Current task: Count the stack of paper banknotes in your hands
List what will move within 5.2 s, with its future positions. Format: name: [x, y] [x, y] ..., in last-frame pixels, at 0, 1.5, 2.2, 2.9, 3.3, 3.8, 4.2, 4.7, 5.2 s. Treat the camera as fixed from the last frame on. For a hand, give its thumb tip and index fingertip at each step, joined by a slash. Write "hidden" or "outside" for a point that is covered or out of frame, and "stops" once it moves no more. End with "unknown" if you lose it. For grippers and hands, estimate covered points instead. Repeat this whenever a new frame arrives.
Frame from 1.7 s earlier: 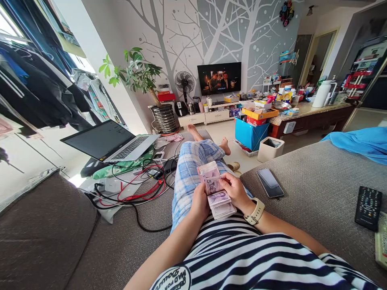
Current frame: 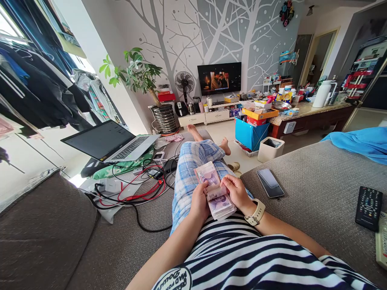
right hand: [223, 178]/[224, 189] [220, 181]/[220, 184] [221, 180]/[221, 185] [222, 180]/[221, 186] [222, 180]/[222, 187] [218, 182]/[223, 185] [219, 181]/[225, 180] [221, 180]/[225, 185] [221, 180]/[222, 184]

